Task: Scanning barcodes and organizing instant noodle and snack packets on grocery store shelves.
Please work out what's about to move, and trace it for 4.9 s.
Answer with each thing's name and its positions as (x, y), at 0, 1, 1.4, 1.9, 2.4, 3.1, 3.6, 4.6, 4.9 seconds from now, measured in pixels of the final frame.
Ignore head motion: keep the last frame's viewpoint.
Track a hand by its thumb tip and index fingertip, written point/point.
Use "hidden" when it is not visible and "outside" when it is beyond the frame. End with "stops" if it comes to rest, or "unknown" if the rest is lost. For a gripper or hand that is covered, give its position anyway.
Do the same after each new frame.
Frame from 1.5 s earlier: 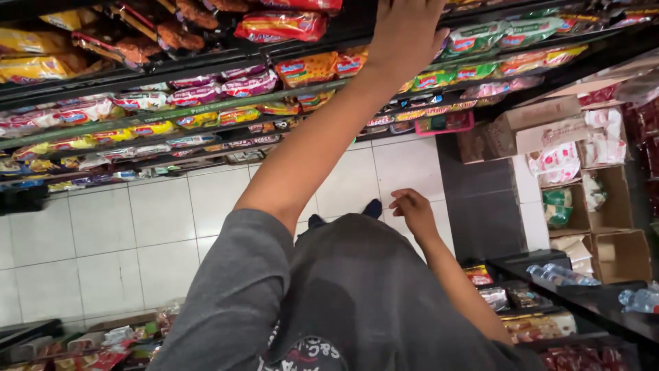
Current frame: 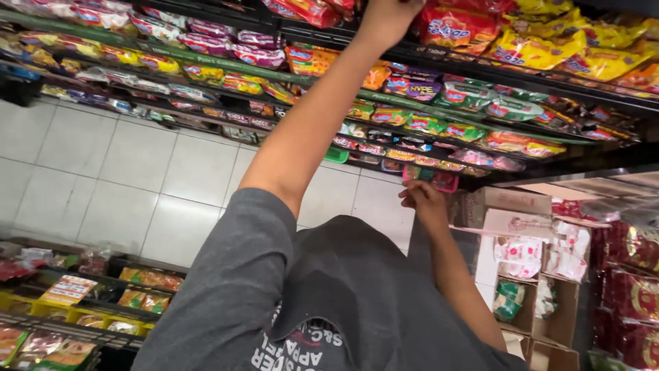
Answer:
stack of red Sedaap noodle packets: (307, 9) (327, 11) (345, 1) outside (378, 10) (385, 22) (391, 24) stops
left hand: outside (320, 34)/outside (335, 29)/outside (363, 35)/outside (361, 19)/outside (379, 32)/outside (377, 66)/outside stops
right hand: (411, 186)/(405, 185) (367, 16)/outside (379, 2)/outside (394, 10)/outside (408, 56)/(406, 47) (404, 88)/(412, 52) (386, 93)/(396, 43) (375, 104)/(387, 59) (371, 122)/(381, 75)

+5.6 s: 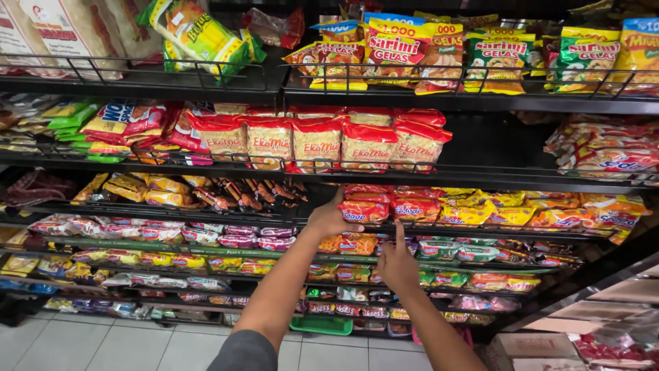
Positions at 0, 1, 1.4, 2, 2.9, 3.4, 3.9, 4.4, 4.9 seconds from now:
black and orange noodle packets: (288, 191) (288, 191) (288, 191) (288, 191) (288, 191) (288, 191) (288, 191) (285, 192) (306, 191)
left hand: (363, 233)/(338, 183) (360, 229)/(342, 186) (360, 226)/(339, 186) (351, 214)/(337, 201) (316, 251)/(311, 217) (315, 248)/(310, 218) (300, 265)/(309, 243) (294, 272)/(297, 268) (297, 195)/(293, 180)
right hand: (382, 254)/(382, 246) (379, 253)/(382, 248) (375, 253)/(377, 243) (367, 254)/(374, 249) (362, 243)/(368, 247) (359, 244)/(367, 242) (297, 213)/(300, 204) (290, 201)/(293, 184) (323, 191)/(321, 181)

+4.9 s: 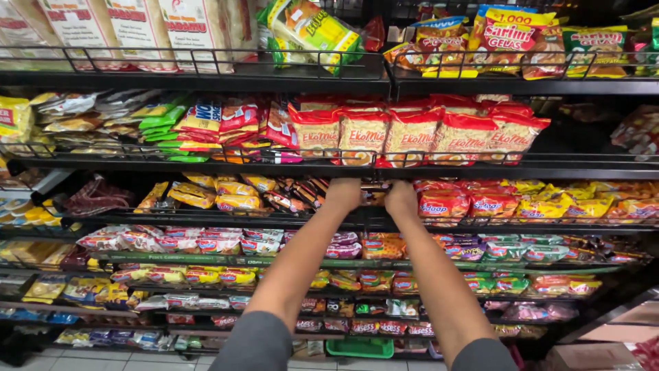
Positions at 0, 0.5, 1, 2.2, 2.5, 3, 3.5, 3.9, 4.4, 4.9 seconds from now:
black and orange noodle packets: (374, 193) (385, 196) stops
black and orange noodle packets: (312, 193) (312, 193) (312, 193) (345, 202) (359, 205) (384, 200) hidden hidden hidden hidden
black and orange noodle packets: (297, 197) (297, 197) (297, 197) (297, 197) (297, 197) (297, 197) (297, 197) (322, 204) (373, 204) (389, 204)
left hand: (364, 197)/(359, 182) (383, 196)/(372, 186) (378, 199)/(369, 171) (334, 204)/(347, 192) (355, 202)/(358, 201) (389, 189)/(367, 182) (361, 204)/(347, 200) (313, 213)/(324, 197) (369, 209)/(373, 196) (386, 206)/(386, 193)
right hand: (392, 192)/(387, 182) (375, 230)/(379, 216) (376, 206)/(378, 198) (372, 211)/(374, 192) (379, 209)/(376, 191) (382, 220)/(387, 201) (378, 219)/(379, 200) (379, 218)/(378, 201) (387, 213)/(387, 195) (387, 227)/(386, 208)

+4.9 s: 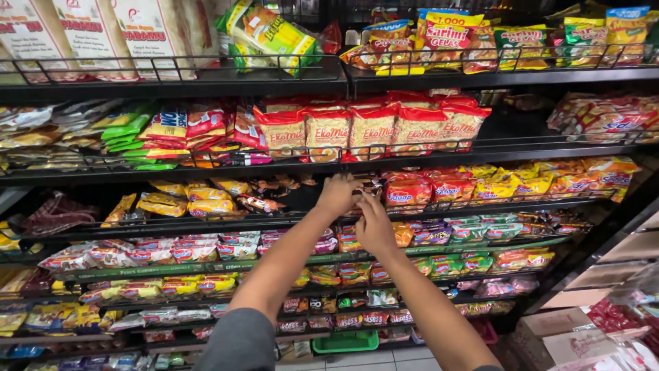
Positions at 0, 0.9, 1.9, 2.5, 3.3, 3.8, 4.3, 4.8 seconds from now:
black and orange noodle packets: (259, 204) (259, 204) (269, 201) (284, 201) (313, 202) stops
black and orange noodle packet: (276, 185) (276, 185) (276, 185) (276, 185) (270, 184) (267, 184) (290, 187) (318, 183)
left hand: (360, 198)/(359, 186) (371, 204)/(369, 181) (269, 206)/(271, 200) (288, 197)/(288, 188) (288, 175)/(288, 174) (270, 180)/(265, 163) (301, 184)/(302, 171) (326, 185)/(326, 178)
right hand: (363, 218)/(359, 199) (365, 219)/(368, 202) (359, 218)/(357, 207) (351, 216)/(349, 206) (354, 215)/(352, 207) (360, 205)/(358, 198) stops

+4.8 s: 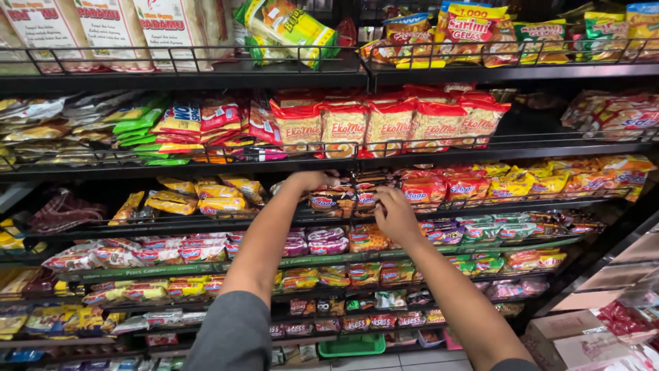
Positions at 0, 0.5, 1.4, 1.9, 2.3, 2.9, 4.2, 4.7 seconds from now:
stack of yellow Sedaap noodle packets: (220, 199) (220, 199) (220, 199) (220, 199) (220, 199) (220, 199) (232, 203) (283, 203)
left hand: (339, 184)/(338, 177) (290, 217)/(289, 187) (302, 178)/(300, 175) (297, 172)/(291, 165) (304, 172)/(299, 160) (297, 171)/(296, 169) (221, 216)/(223, 190) (275, 211)/(277, 189)
right hand: (378, 205)/(376, 196) (385, 208)/(382, 199) (389, 210)/(386, 202) (399, 217)/(396, 208) (400, 211)/(398, 203) (398, 209)/(395, 204) (279, 234)/(273, 231) (321, 239)/(314, 238)

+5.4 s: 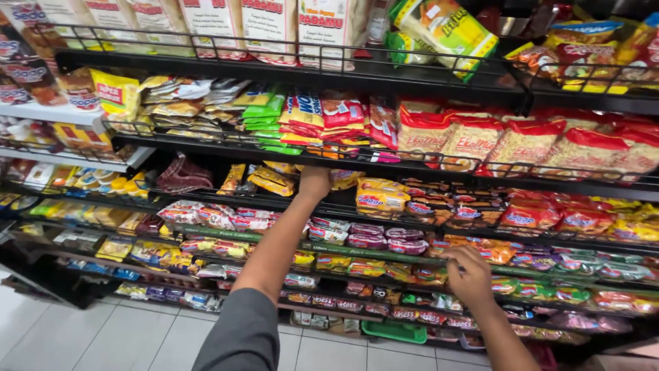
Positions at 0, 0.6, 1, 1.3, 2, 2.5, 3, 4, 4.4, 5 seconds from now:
yellow noodle packet: (343, 179) (376, 180) stops
pair of yellow noodle packets: (271, 180) (271, 180) (271, 180) (274, 185) (307, 191) (322, 185) (334, 182) (330, 169) stops
yellow noodle packet: (281, 167) (281, 167) (281, 167) (281, 167) (281, 167) (281, 167) (281, 167) (281, 167) (278, 167) (303, 173)
left hand: (333, 175)/(330, 168) (359, 172)/(359, 169) (350, 175)/(347, 169) (281, 181)/(280, 173) (300, 193)/(298, 179) (327, 197)/(318, 185) (329, 178)/(322, 168) (335, 143)/(334, 131) (272, 172)/(281, 148) (300, 185)/(312, 157)
right hand: (452, 259)/(445, 254) (458, 262)/(450, 259) (453, 260)/(445, 257) (449, 259)/(442, 256) (430, 255)/(425, 254) (428, 256)/(422, 256) (452, 255)/(443, 254) (447, 272)/(440, 269) (457, 277)/(450, 273) (464, 277)/(457, 272)

